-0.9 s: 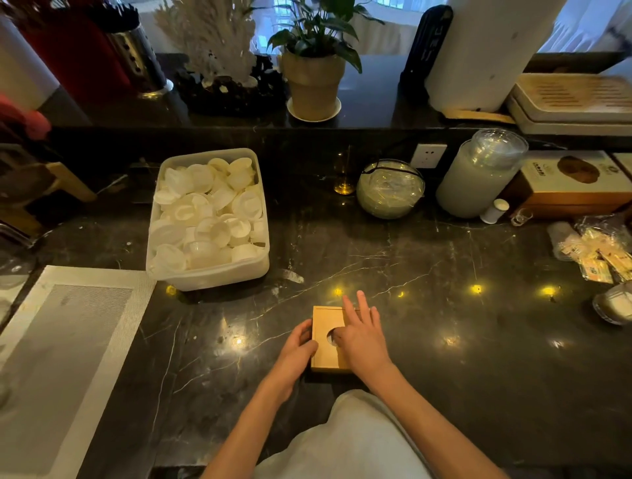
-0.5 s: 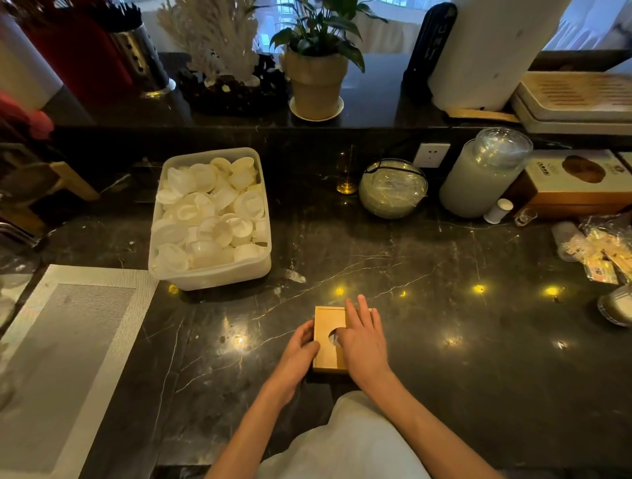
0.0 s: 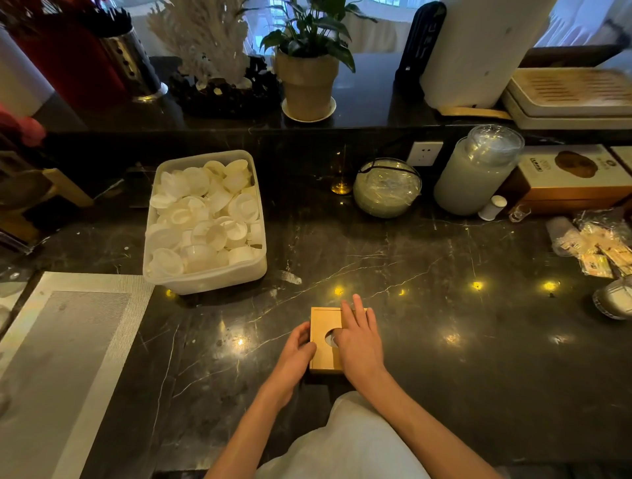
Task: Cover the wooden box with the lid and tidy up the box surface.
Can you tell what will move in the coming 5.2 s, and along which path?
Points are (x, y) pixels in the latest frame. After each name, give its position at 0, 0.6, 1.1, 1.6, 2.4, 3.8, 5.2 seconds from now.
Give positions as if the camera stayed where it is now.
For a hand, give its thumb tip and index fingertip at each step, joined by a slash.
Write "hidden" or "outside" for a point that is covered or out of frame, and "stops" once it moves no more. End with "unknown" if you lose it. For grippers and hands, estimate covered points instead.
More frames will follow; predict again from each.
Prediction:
white tissue: hidden (330, 339) (335, 339) (339, 337) (341, 326) (340, 334) (341, 335)
left hand: (315, 345)/(312, 322) (315, 345)/(312, 323) (316, 344)/(321, 312) (333, 331)/(335, 334) (343, 336)/(343, 329) (339, 343)/(336, 335) (333, 329)/(335, 328)
right hand: (335, 345)/(331, 335) (337, 346)/(337, 336) (346, 346)/(344, 343) (350, 336)/(349, 333) (347, 332)/(345, 334) (343, 328)/(343, 336) (353, 332)/(351, 330)

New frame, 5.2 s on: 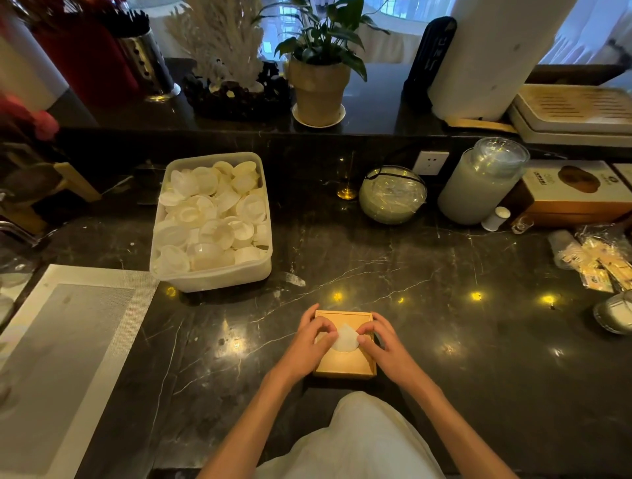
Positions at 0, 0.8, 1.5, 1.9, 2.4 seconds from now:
square wooden tissue box with lid: (345, 345) (342, 282) (336, 255) (335, 233) (338, 227)
white tissue: (345, 338) (342, 277) (337, 251) (336, 229) (337, 221)
left hand: (337, 332)/(338, 331) (324, 262)/(321, 266) (335, 291)/(326, 261) (348, 261)/(344, 234) (323, 262)/(339, 232)
right hand: (357, 336)/(354, 334) (376, 268)/(352, 269) (343, 297)/(355, 267) (346, 270)/(357, 238) (347, 264)/(353, 232)

